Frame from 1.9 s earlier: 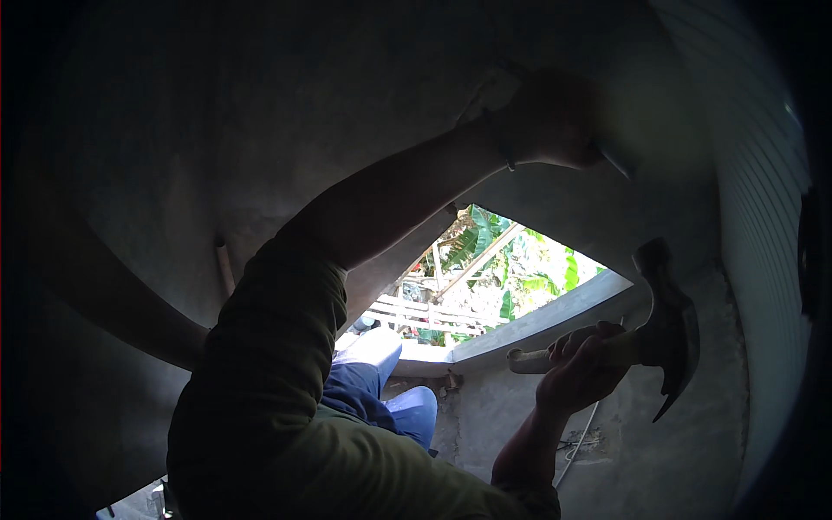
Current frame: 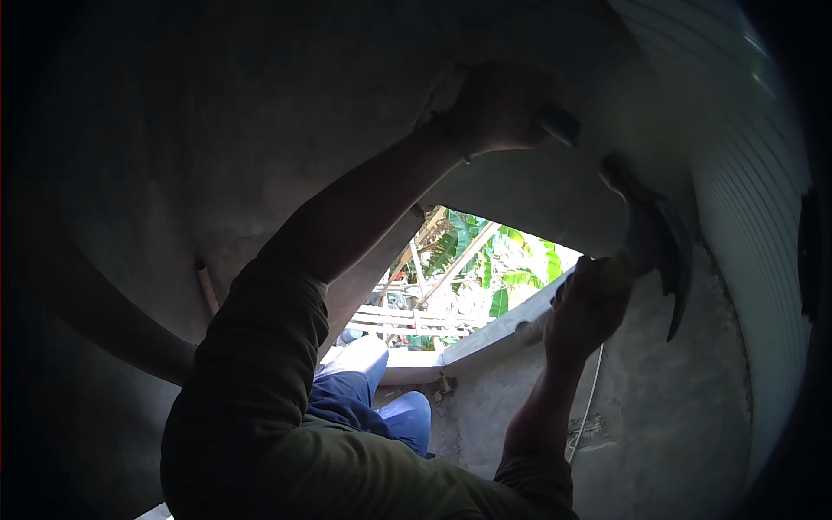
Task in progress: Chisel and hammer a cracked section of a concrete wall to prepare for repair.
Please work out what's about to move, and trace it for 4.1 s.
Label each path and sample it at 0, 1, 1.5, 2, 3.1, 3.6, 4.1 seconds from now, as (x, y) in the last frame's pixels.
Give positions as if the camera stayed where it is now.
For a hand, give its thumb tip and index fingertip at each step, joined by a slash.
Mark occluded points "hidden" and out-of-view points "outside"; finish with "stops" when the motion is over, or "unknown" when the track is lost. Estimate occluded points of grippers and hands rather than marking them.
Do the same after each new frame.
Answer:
claw hammer with yellow-green handle: (619, 269) (679, 356) (667, 313) (679, 328) (706, 371) (696, 345) (609, 230)
dark steel chisel: (517, 104) (530, 109) (534, 109) (540, 101) (547, 85) (569, 92) (534, 77)
left hand: (562, 118)/(563, 110) (568, 132)/(577, 116) (566, 134)/(572, 116) (568, 123)/(576, 108) (578, 102)/(588, 87) (599, 120)/(607, 97) (582, 87)/(567, 80)
right hand: (576, 279)/(599, 271) (660, 350)/(652, 320) (634, 300)/(619, 296) (641, 299)/(632, 292) (682, 347)/(667, 316) (643, 301)/(644, 288) (574, 241)/(580, 234)

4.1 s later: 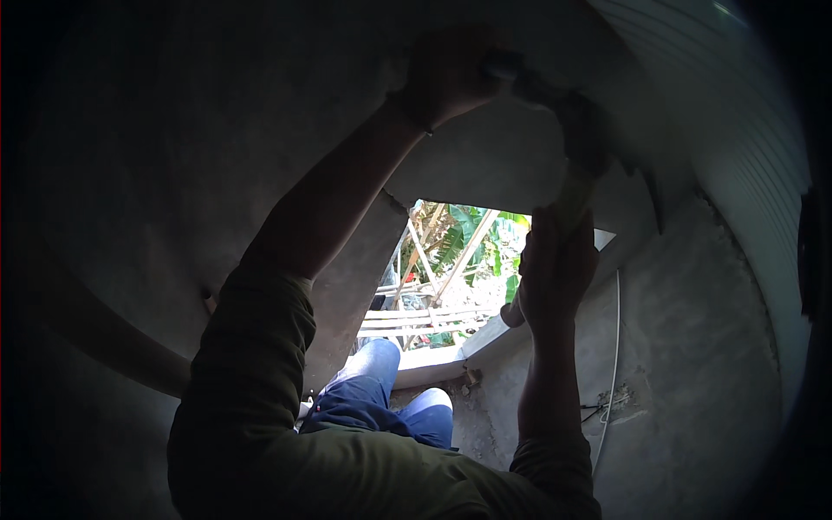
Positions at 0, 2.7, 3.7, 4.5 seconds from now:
claw hammer with yellow-green handle: (573, 195) (227, 369) (243, 383) (280, 268)
dark steel chisel: (465, 61) (205, 364) (219, 384) (263, 277)
right hand: (537, 213)/(545, 205) (225, 386)/(231, 393) (238, 401)/(252, 405) (282, 281)/(293, 277)

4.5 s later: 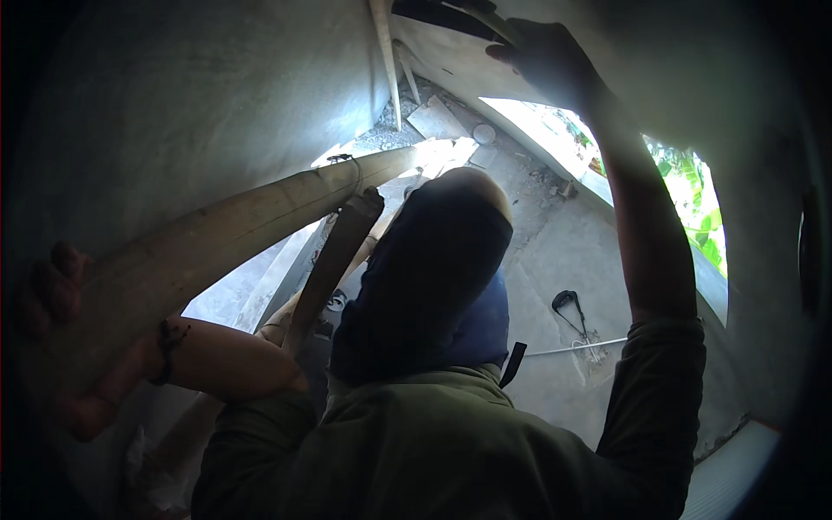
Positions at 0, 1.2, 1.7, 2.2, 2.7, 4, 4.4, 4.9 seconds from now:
claw hammer with yellow-green handle: (501, 29) (531, 131) (517, 174) (542, 175) (560, 205) outside outside (685, 466)
dark steel chisel: (468, 25) (508, 120) (498, 160) (527, 151) (562, 166) hidden hidden hidden
right hand: (493, 48)/(511, 49) (517, 137)/(524, 136) (502, 184)/(506, 180) (519, 178)/(521, 182) (525, 206)/(521, 195) unknown

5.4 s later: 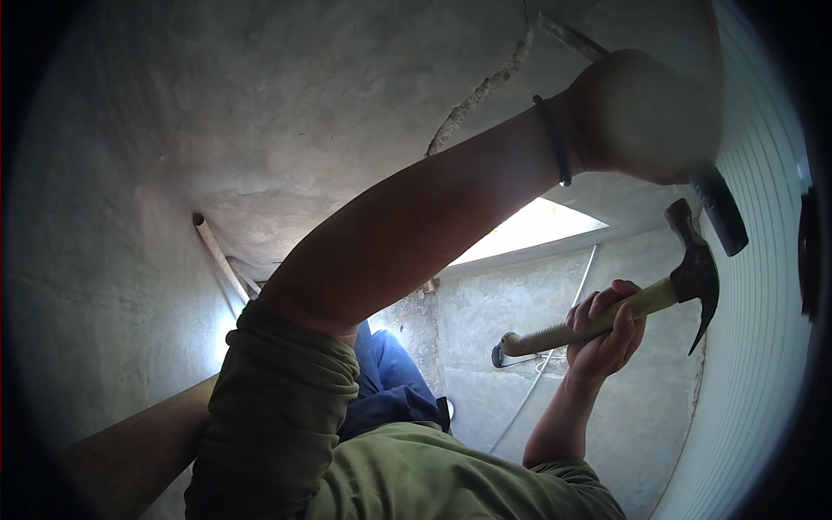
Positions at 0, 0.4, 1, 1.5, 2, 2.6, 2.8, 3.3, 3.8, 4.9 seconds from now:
claw hammer with yellow-green handle: (641, 304) (668, 344) (681, 415) (681, 387) (650, 371) (653, 376) (662, 391) (651, 374) (672, 422) (616, 343)
dark steel chisel: (660, 114) (653, 123) (645, 127) (652, 131) (633, 128) (637, 131) (635, 133) (623, 126) (621, 124) (639, 125)
left hand: (689, 163)/(686, 142) (682, 155)/(677, 134) (685, 151)/(669, 136) (678, 157)/(677, 139) (652, 161)/(659, 148) (665, 167)/(666, 151) (663, 158)/(656, 143) (663, 156)/(650, 143) (636, 155)/(643, 143) (652, 155)/(656, 142)
right hand: (633, 302)/(619, 279) (653, 342)/(658, 297) (666, 416)/(685, 371) (663, 370)/(663, 341) (634, 370)/(634, 338) (636, 372)/(641, 340) (639, 382)/(654, 342) (628, 371)/(640, 333) (654, 412)/(662, 381) (585, 330)/(591, 327)

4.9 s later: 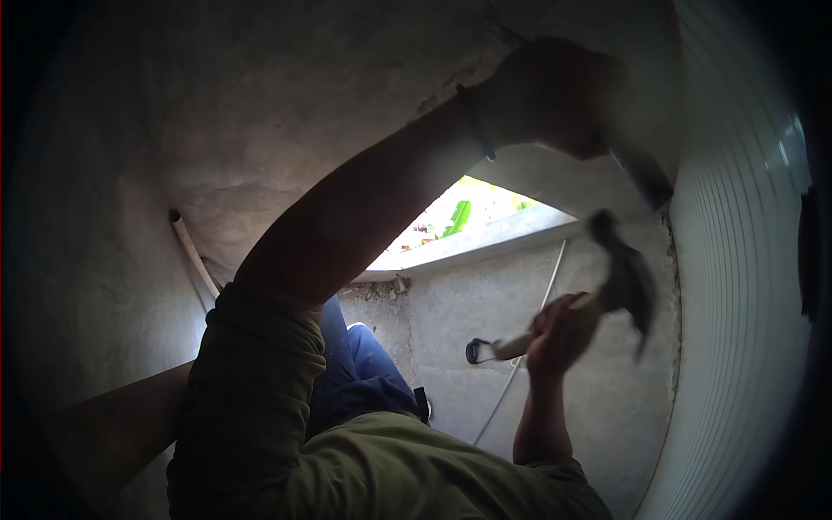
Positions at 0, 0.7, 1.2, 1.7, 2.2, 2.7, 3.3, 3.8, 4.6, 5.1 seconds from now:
claw hammer with yellow-green handle: (582, 313) (546, 314) (617, 363) (646, 426) (640, 406) (644, 377) (649, 382) (653, 423) (662, 390) (660, 438)
dark steel chisel: (588, 104) (575, 112) (578, 110) (574, 108) (570, 116) (591, 96) (600, 80) (595, 74) (595, 74) (599, 79)
left hand: (601, 131)/(604, 118) (603, 144)/(594, 126) (603, 137)/(598, 123) (590, 130)/(600, 115) (587, 136)/(592, 124) (623, 125)/(620, 112) (628, 112)/(628, 95) (626, 109)/(627, 89) (618, 103)/(623, 86) (616, 98)/(620, 83)
right hand: (550, 302)/(556, 300) (530, 322)/(523, 309) (586, 357)/(594, 327) (625, 390)/(631, 350) (626, 402)/(642, 353) (615, 374)/(631, 325) (617, 382)/(635, 323) (624, 430)/(652, 362) (631, 387)/(638, 337) (656, 389)/(648, 354)

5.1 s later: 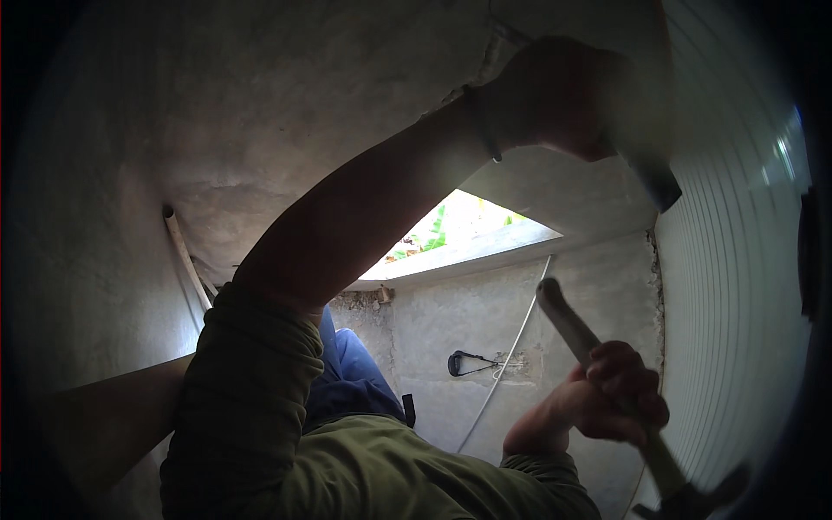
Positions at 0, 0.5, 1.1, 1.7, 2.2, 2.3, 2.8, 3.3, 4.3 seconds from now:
claw hammer with yellow-green handle: (645, 439) (586, 340) (643, 433) (621, 326) (629, 354) (628, 351) (631, 331) (635, 324) (624, 350)
dark steel chisel: (594, 105) (592, 115) (603, 117) (595, 104) (614, 109) (612, 105) (613, 105) (608, 99) (596, 105)
left hand: (608, 123)/(613, 110) (616, 149)/(615, 136) (628, 143)/(629, 131) (616, 131)/(625, 114) (633, 134)/(633, 122) (632, 130)/(633, 117) (638, 129)/(638, 119) (629, 124)/(642, 105) (618, 134)/(611, 117)
right hand: (640, 394)/(632, 362) (558, 339)/(554, 319) (628, 400)/(640, 357) (591, 313)/(594, 301) (605, 345)/(609, 319) (605, 343)/(610, 317) (612, 324)/(618, 304) (610, 315)/(612, 300) (600, 340)/(601, 317)

